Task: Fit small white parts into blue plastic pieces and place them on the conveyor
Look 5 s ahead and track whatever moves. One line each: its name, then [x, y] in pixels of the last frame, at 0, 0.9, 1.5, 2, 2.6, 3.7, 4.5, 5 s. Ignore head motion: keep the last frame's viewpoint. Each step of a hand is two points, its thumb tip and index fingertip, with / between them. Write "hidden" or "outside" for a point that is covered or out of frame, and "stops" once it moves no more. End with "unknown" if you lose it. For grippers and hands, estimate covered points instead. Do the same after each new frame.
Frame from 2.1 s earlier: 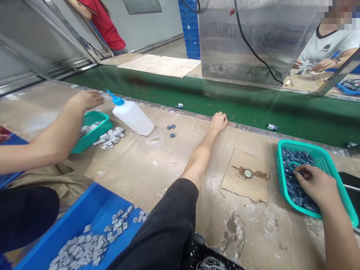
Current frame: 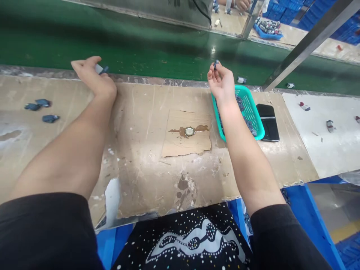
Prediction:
white and blue plastic part: [101, 70] [150, 123] [154, 132] [152, 136] [181, 122] [184, 72] stops
small dark blue plastic piece: [215, 65] [184, 133] [176, 127] [176, 131] [195, 124] hidden hidden hidden
white and blue plastic part: hidden [30, 47] [30, 47] [30, 47] [30, 47] [106, 56] [120, 61] [78, 39]
left hand: [113, 65]/[95, 52] [167, 127]/[170, 115] [175, 137]/[173, 126] [173, 139]/[172, 128] [183, 127]/[195, 117] [118, 70]/[100, 53] [123, 72]/[118, 65] [97, 42]/[109, 49]
right hand: [214, 65]/[214, 61] [190, 133]/[183, 133] [176, 130]/[194, 121] [178, 137]/[188, 130] [195, 131]/[195, 110] [271, 119]/[268, 117] [225, 119]/[219, 113] [228, 117]/[225, 114]

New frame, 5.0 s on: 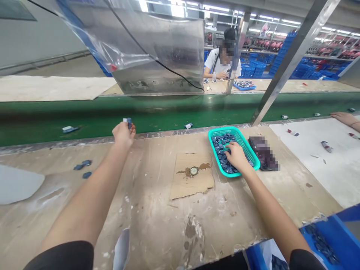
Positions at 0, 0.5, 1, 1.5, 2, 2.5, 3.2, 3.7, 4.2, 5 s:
white and blue plastic part: [128, 122] [139, 151] [151, 150] [156, 155] [162, 156] [163, 166] [177, 170] [177, 173] [176, 183] [158, 158]
small dark blue plastic piece: hidden [214, 149] [192, 164] [194, 172] [192, 170] [191, 167] [191, 159] [190, 161] [193, 167] hidden
left hand: [135, 118]/[141, 120] [153, 147]/[150, 147] [158, 148]/[154, 142] [162, 148]/[162, 145] [166, 148]/[167, 149] [180, 160]/[167, 161] [191, 167]/[190, 156] [193, 167]/[191, 157] [193, 172]/[195, 163] [156, 129]/[156, 117]
right hand: [227, 151]/[224, 149] [216, 151]/[216, 147] [192, 164]/[191, 165] [199, 169]/[194, 171] [195, 169]/[196, 170] [190, 169]/[198, 161] [191, 162]/[203, 151] [189, 166]/[201, 156] [190, 174]/[190, 158] [225, 149]/[218, 145]

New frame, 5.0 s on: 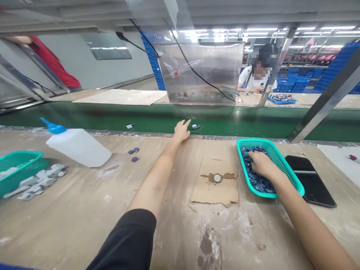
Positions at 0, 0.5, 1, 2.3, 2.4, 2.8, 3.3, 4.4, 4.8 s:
white and blue plastic part: [223, 160] [234, 147] stops
white and blue plastic part: [196, 127] [203, 126] [186, 166] [190, 186] [191, 186] [184, 194] [177, 213] [199, 141] [199, 141]
small dark blue plastic piece: hidden hidden [226, 160] [209, 175] [208, 176] [209, 182] [209, 199] hidden hidden
white and blue plastic part: [130, 126] [130, 126] [130, 126] [130, 126] [130, 126] [130, 126] [130, 126] [186, 125] [197, 155]
small dark blue plastic piece: hidden hidden hidden hidden hidden hidden hidden [251, 153] [219, 170]
left hand: [188, 132]/[190, 122] [205, 131]/[206, 126] [199, 164]/[200, 158] [207, 184]/[209, 173] [208, 185]/[209, 174] [207, 187]/[208, 175] [210, 208]/[212, 195] [188, 129]/[189, 126] [200, 161]/[200, 152]
right hand: [255, 162]/[247, 157] [253, 160]/[244, 158] [227, 162]/[228, 154] [209, 178]/[223, 168] [208, 180]/[221, 170] [206, 182]/[219, 174] [205, 207]/[206, 181] [256, 155]/[250, 154] [221, 171]/[220, 170]

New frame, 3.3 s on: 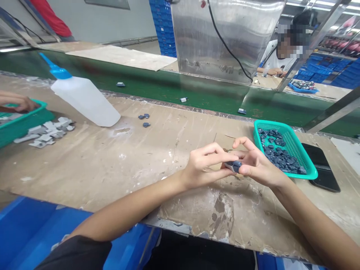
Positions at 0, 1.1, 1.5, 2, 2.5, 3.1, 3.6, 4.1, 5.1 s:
white and blue plastic part: [231, 165] [231, 108] stops
white and blue plastic part: [183, 100] [201, 97] [218, 126] [223, 136] [229, 144] [233, 148] [230, 130] [203, 105] [203, 105]
small dark blue plastic piece: hidden [265, 136] [238, 144] [233, 152] [237, 142] [239, 148] [235, 131] hidden hidden
white and blue plastic part: [120, 85] [120, 85] [120, 85] [120, 85] [120, 85] [120, 85] [120, 85] [120, 85] [211, 105]
left hand: [236, 173]/[241, 162] [202, 102]/[203, 99] [218, 134]/[217, 125] [227, 145]/[223, 135] [234, 153]/[229, 143] [237, 153]/[235, 145] [229, 134]/[234, 128] [198, 103]/[193, 90] [215, 112]/[214, 106]
right hand: [238, 170]/[233, 149] [270, 138]/[263, 136] [240, 146]/[238, 144] [238, 153]/[236, 151] [238, 143]/[250, 137] [243, 148]/[236, 139] [252, 139]/[252, 120] [275, 147]/[267, 146] [246, 145]/[244, 143]

